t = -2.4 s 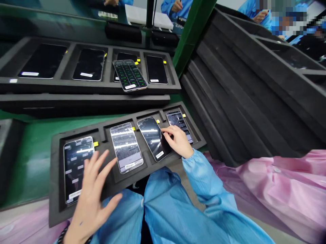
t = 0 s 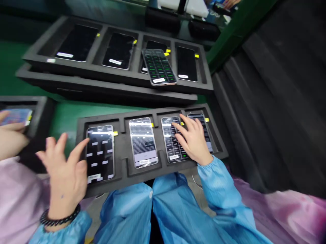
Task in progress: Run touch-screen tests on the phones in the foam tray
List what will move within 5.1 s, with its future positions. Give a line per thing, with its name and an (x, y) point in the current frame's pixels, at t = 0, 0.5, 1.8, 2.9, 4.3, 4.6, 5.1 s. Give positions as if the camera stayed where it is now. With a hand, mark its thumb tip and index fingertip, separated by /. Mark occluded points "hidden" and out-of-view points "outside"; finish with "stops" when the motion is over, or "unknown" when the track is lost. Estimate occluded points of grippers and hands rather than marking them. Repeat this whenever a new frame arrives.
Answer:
left hand: (85, 158)/(88, 136) (86, 147)/(87, 131) (101, 141)/(105, 127) (89, 160)/(94, 143) (75, 183)/(83, 160) (72, 183)/(83, 157) (91, 170)/(97, 151)
right hand: (177, 134)/(173, 124) (180, 130)/(176, 124) (184, 138)/(180, 129) (178, 143)/(173, 134) (179, 156)/(173, 148) (179, 149)/(174, 138) (184, 155)/(176, 145)

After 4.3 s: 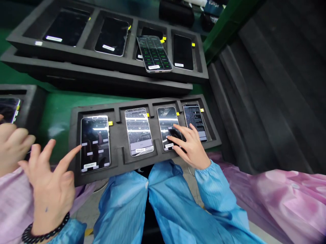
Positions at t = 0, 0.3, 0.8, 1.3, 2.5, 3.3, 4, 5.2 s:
left hand: (70, 169)/(77, 146) (67, 170)/(78, 145) (86, 158)/(92, 141) (84, 164)/(95, 142) unknown
right hand: (174, 144)/(168, 137) (174, 138)/(170, 127) (179, 143)/(171, 133) (185, 149)/(178, 147) (181, 146)/(171, 146) (99, 174)/(101, 166) (99, 158)/(96, 143) (160, 116)/(157, 110)

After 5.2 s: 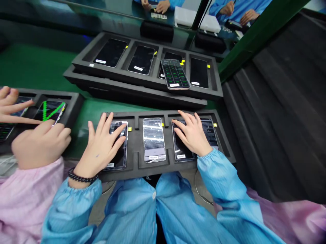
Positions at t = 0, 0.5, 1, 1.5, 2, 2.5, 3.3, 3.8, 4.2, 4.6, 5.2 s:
left hand: (123, 136)/(126, 125) (119, 133)/(121, 124) (108, 135)/(109, 127) (111, 136)/(112, 127) (112, 145)/(109, 133) (106, 174)/(108, 154) (101, 192)/(107, 172) unknown
right hand: (175, 128)/(172, 122) (176, 128)/(173, 122) (186, 127)/(183, 123) (191, 127)/(187, 122) (191, 137)/(187, 131) (195, 159)/(190, 151) (195, 153)/(189, 147) (198, 158)/(193, 163) (200, 157)/(192, 163) (202, 158)/(192, 159) (199, 158)/(189, 160)

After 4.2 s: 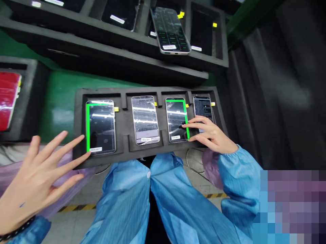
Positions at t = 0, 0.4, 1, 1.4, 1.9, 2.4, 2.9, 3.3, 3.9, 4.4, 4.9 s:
left hand: (79, 169)/(95, 154) (83, 174)/(93, 153) (79, 172)/(103, 154) (94, 173)/(115, 150) (100, 170)/(119, 150) (101, 170)/(118, 150) (101, 171)/(118, 150) (101, 170)/(118, 150) (84, 173)/(107, 147) (93, 173)/(111, 149) (90, 174)/(109, 148)
right hand: (197, 137)/(188, 143) (199, 138)/(188, 140) (196, 138)/(185, 140) (187, 142)/(178, 142) (182, 144)/(173, 143) (181, 143)/(171, 141) (180, 145)/(171, 142) (179, 145)/(170, 143) (179, 145)/(171, 142) (179, 145)/(170, 142) (182, 143)/(172, 140)

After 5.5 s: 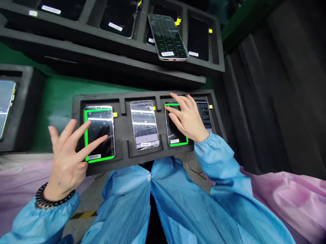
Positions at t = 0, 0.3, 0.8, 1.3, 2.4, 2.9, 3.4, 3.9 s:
left hand: (85, 164)/(104, 137) (83, 161)/(101, 135) (83, 161)/(101, 135) (45, 149)/(63, 120) (36, 134)/(57, 113) stops
right hand: (169, 114)/(165, 109) (172, 136)/(167, 130) (180, 146)/(172, 143) (145, 129)/(139, 123) (111, 159)/(112, 151) (97, 162)/(98, 155) (87, 169)/(85, 160) (87, 170)/(86, 161)

